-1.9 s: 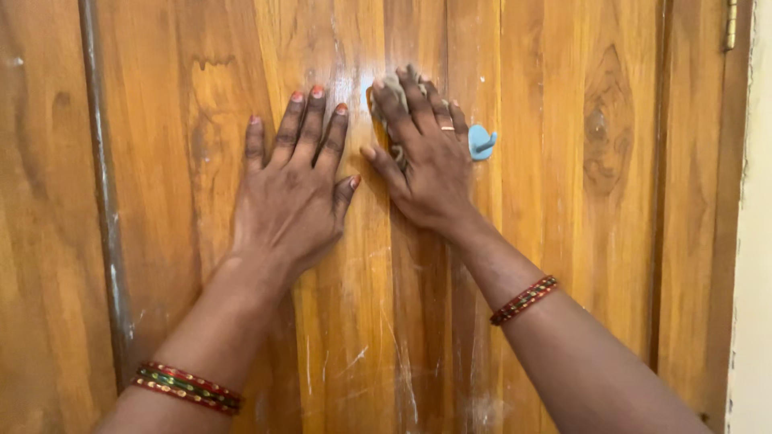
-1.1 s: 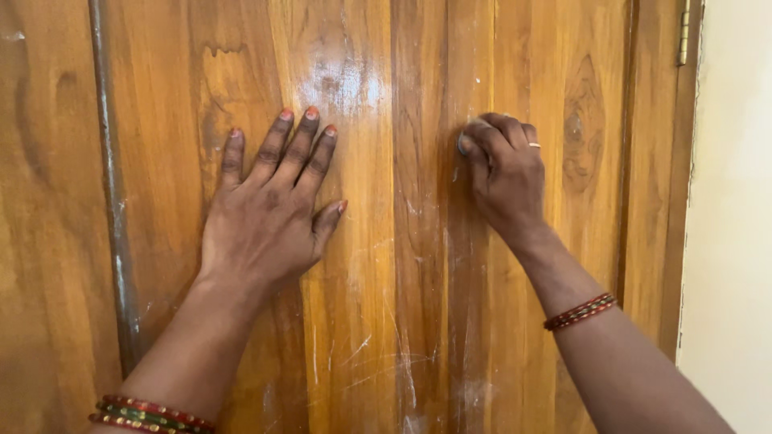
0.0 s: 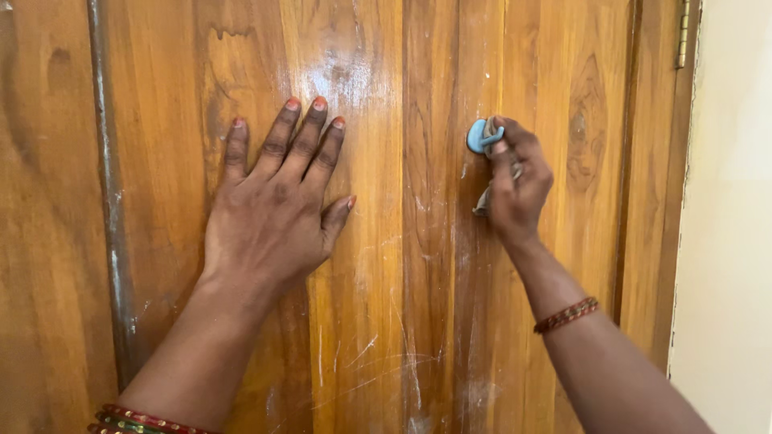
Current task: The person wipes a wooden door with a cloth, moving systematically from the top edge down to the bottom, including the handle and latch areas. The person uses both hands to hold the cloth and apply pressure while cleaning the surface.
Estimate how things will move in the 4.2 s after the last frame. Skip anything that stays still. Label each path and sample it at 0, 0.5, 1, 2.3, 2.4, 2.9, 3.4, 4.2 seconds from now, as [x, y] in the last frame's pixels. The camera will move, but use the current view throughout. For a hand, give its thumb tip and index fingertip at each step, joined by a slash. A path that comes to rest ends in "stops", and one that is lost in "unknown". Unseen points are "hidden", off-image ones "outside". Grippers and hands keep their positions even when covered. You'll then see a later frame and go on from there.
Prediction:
grey-beige cleaning cloth: [497, 157] [440, 199] [391, 149] [401, 108] [398, 111] [415, 109] [413, 115] [114, 89]
left hand: [351, 196]/[338, 123] [349, 194]/[336, 123] [350, 194]/[335, 120] [193, 190]/[142, 96] [123, 184]/[38, 78] [140, 226]/[24, 99] [140, 227]/[26, 102] [180, 254]/[98, 130]
right hand: [501, 140]/[503, 123] [444, 216]/[433, 184] [383, 183]/[388, 133] [392, 148]/[386, 91] [392, 150]/[386, 93] [407, 155]/[401, 94] [410, 151]/[409, 93] [72, 151]/[164, 52]

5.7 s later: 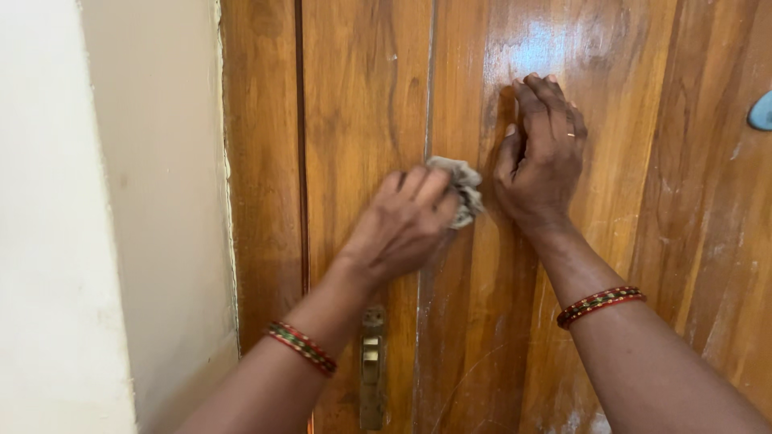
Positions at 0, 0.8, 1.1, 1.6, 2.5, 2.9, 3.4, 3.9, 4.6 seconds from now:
grey-beige cleaning cloth: [454, 189] [369, 92] [320, 117] [316, 112] [290, 170] [290, 239] [294, 270] [290, 277] [378, 228]
left hand: [452, 209]/[439, 193] [374, 136]/[375, 88] [323, 159]/[312, 110] [320, 159]/[317, 103] [302, 196]/[283, 159] [296, 251]/[279, 216] [334, 280]/[316, 246] [314, 292]/[314, 255] [386, 245]/[404, 201]
right hand: [523, 130]/[522, 84] [516, 135]/[508, 91] [519, 136]/[513, 93] [381, 153]/[390, 98] [372, 162]/[371, 111] [372, 163]/[371, 114] [372, 166]/[370, 119] [428, 218]/[439, 158] [468, 227]/[481, 181]

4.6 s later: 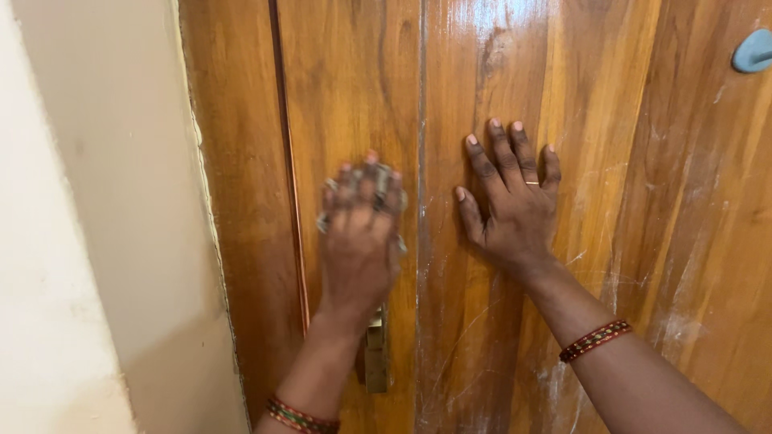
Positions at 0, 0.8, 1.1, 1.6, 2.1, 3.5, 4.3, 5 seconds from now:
grey-beige cleaning cloth: [367, 195] [413, 169] [424, 220] [424, 217] [474, 130] [585, 124] [621, 175] [759, 204]
left hand: [376, 212]/[393, 165] [435, 200]/[446, 155] [456, 246]/[449, 198] [462, 243]/[447, 197] [506, 158]/[505, 108] [617, 162]/[631, 113] [649, 213]/[595, 131] [616, 188]/[595, 138]
right hand: [461, 188]/[473, 138] [500, 177]/[505, 129] [494, 176]/[494, 134] [563, 206]/[585, 154] [584, 205]/[608, 157] [640, 200]/[670, 159] [586, 218]/[585, 188] [766, 223]/[763, 180]

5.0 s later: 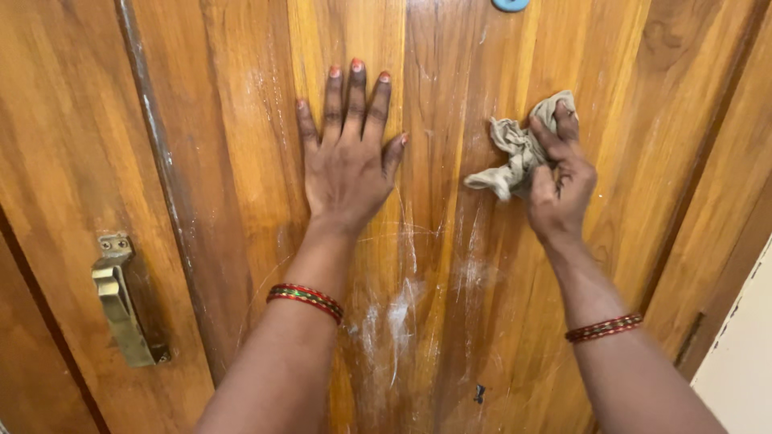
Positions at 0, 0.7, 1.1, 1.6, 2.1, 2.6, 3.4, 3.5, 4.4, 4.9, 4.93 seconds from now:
grey-beige cleaning cloth: [528, 142] [492, 124] [476, 143] [551, 117] [559, 130] [510, 121] [478, 121] [480, 125] [543, 119] [644, 117] [660, 115]
left hand: [403, 133]/[381, 77] [406, 151]/[393, 100] [407, 152]/[397, 103] [410, 155]/[400, 104] [409, 157]/[398, 108] [409, 157]/[398, 106] [410, 160]/[399, 107] [410, 160]/[400, 107] [436, 154]/[407, 108] [572, 195]/[561, 152] [573, 195]/[562, 152]
right hand: [533, 160]/[530, 118] [483, 141]/[469, 103] [441, 195]/[458, 134] [538, 131]/[563, 91] [538, 142]/[547, 111] [488, 137]/[508, 99] [463, 146]/[465, 107] [466, 149]/[466, 112] [526, 147]/[527, 111] [628, 138]/[634, 102] [642, 136]/[651, 99]

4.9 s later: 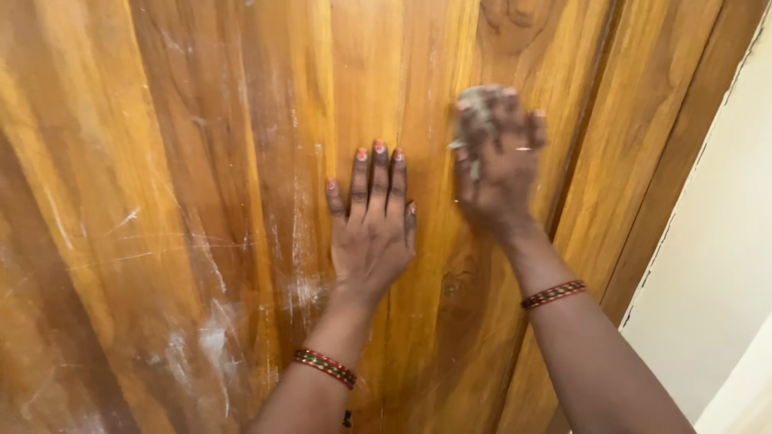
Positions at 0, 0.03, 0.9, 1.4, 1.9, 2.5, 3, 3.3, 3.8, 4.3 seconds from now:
grey-beige cleaning cloth: [480, 115] [499, 113] [529, 186] [490, 217] [468, 251] [467, 253] [451, 250] [435, 256] [438, 257] [314, 274]
left hand: [409, 205]/[394, 154] [410, 206]/[395, 154] [409, 223]/[396, 179] [416, 251]/[413, 213] [415, 256]/[413, 219] [415, 255]/[413, 221] [411, 260]/[412, 224] [401, 267]/[408, 228] [244, 281]/[200, 236] [225, 291]/[199, 246]
right hand: [465, 140]/[468, 96] [482, 137]/[488, 93] [502, 198]/[524, 166] [474, 241]/[482, 208] [451, 269]/[462, 237] [434, 287]/[449, 242] [431, 268]/[445, 236] [415, 277]/[418, 245] [420, 273]/[424, 240] [286, 299]/[287, 263]

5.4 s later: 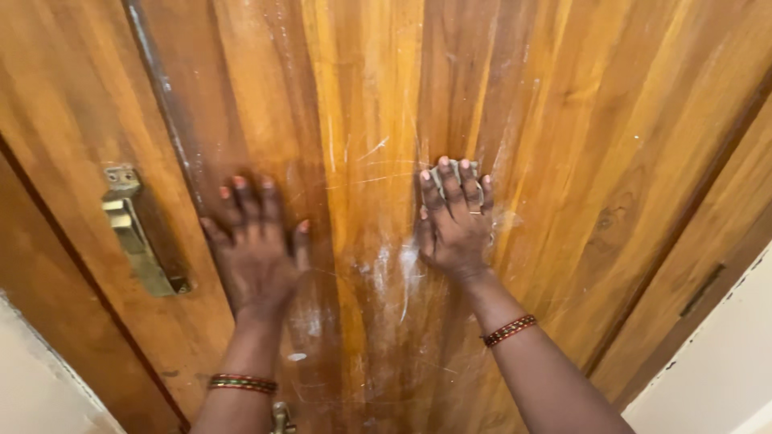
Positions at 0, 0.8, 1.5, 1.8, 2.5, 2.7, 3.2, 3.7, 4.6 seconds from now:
grey-beige cleaning cloth: [452, 181] [417, 176] [359, 176] [371, 171] [238, 242] [257, 295] [154, 175] [228, 292] [174, 212]
left hand: [310, 222]/[276, 180] [285, 229]/[254, 184] [279, 233]/[255, 186] [195, 210]/[149, 164] [119, 216]/[103, 174] [116, 219]/[103, 175] [102, 227]/[89, 178] [97, 230]/[87, 181] [105, 242]/[76, 187]
right hand: [428, 208]/[427, 169] [387, 198]/[385, 164] [340, 202]/[325, 166] [355, 194]/[350, 152] [225, 272]/[198, 233] [245, 315]/[207, 295] [149, 221]/[117, 174] [210, 321]/[187, 307] [189, 258]/[160, 230]

